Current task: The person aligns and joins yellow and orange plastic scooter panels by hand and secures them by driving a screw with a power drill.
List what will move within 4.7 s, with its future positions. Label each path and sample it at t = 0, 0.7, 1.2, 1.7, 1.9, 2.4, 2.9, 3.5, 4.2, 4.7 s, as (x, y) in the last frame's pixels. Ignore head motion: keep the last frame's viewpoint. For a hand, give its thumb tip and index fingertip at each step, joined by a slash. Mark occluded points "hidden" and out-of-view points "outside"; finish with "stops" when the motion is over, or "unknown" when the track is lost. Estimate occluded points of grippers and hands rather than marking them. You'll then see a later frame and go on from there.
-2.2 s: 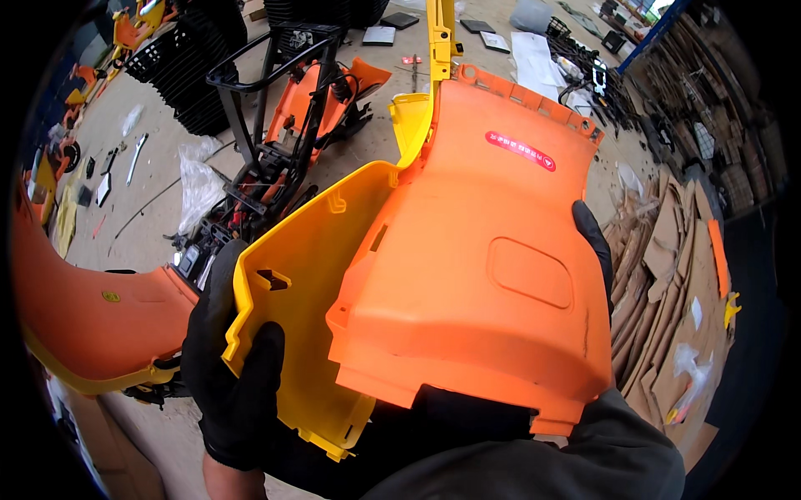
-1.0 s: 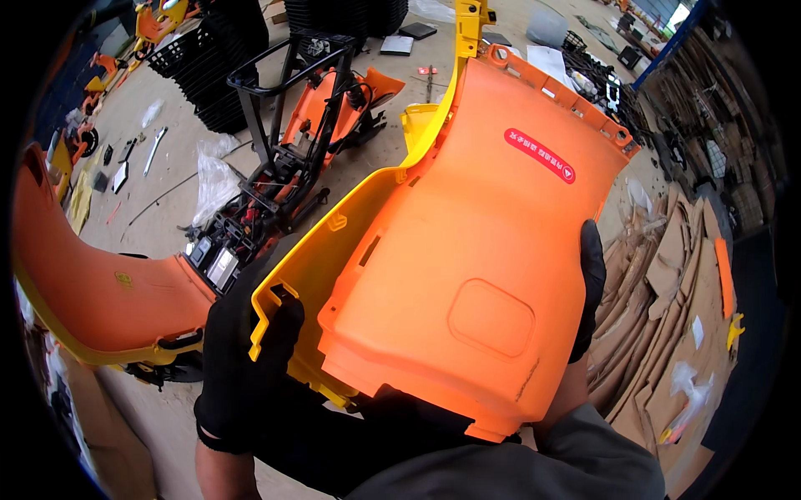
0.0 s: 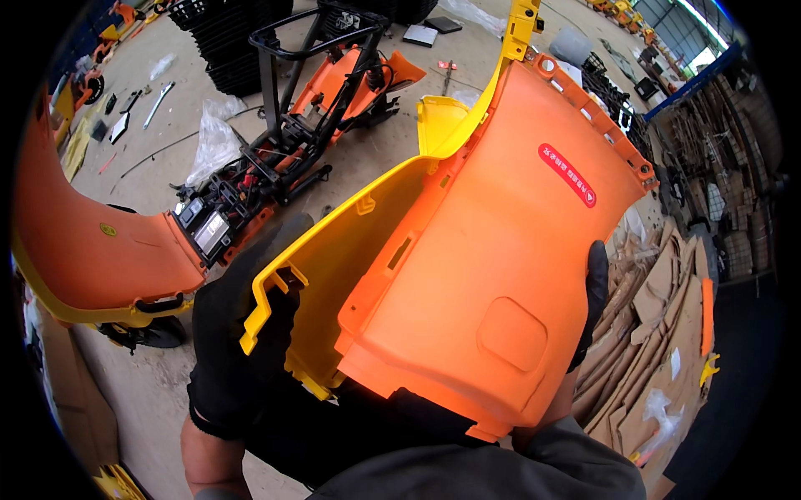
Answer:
yellow plastic scooter side panel: (350, 250) (371, 233) (382, 234) (361, 248) (364, 250) (364, 254) (390, 232) (392, 229) (413, 211) (412, 233)
left hand: (283, 298)/(287, 234) (307, 297)/(317, 233) (318, 317)/(328, 243) (314, 327)/(322, 238) (321, 320)/(330, 235) (331, 319)/(332, 236) (332, 320)/(343, 239) (336, 315)/(358, 258) (338, 336)/(375, 281) (360, 372)/(397, 312)
right hand: (598, 247)/(566, 218) (602, 255)/(563, 228) (601, 254)/(562, 224) (591, 245)/(550, 217) (589, 244)/(549, 218) (593, 243)/(554, 216) (598, 245)/(563, 218) (601, 246)/(569, 218) (596, 249)/(567, 218) (569, 252)/(541, 229)

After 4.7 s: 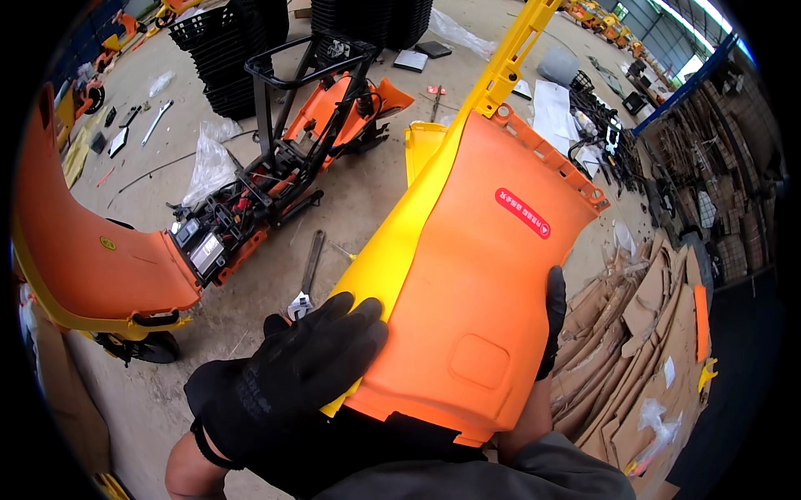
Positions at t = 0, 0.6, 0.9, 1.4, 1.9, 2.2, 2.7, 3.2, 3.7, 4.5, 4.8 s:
orange plastic scooter panel with red label: (482, 281) (454, 260) (396, 216) (291, 171) (192, 156) (184, 167) (189, 176) (182, 179) (173, 175) (184, 192) (183, 189)
yellow plastic scooter side panel: (390, 256) (342, 245) (333, 359) (315, 310) (286, 333) (296, 326) (302, 330) (302, 326) (295, 325) (286, 327) (282, 330)
left hand: (344, 384)/(376, 329) (316, 339)/(325, 256) (257, 291)/(246, 231) (196, 270)/(186, 226) (141, 283)/(133, 257) (142, 301)/(122, 265) (145, 306)/(127, 271) (143, 307)/(128, 275) (139, 309)/(122, 277) (138, 316)/(143, 310) (160, 316)/(149, 301)
right hand: (549, 270)/(522, 250) (557, 225)/(532, 205) (478, 194)/(501, 168) (417, 148)/(439, 141) (370, 145)/(356, 138) (332, 188)/(333, 170) (327, 177)/(325, 152) (306, 169)/(311, 119) (303, 170)/(303, 129) (314, 166)/(305, 123) (316, 168)/(310, 124)

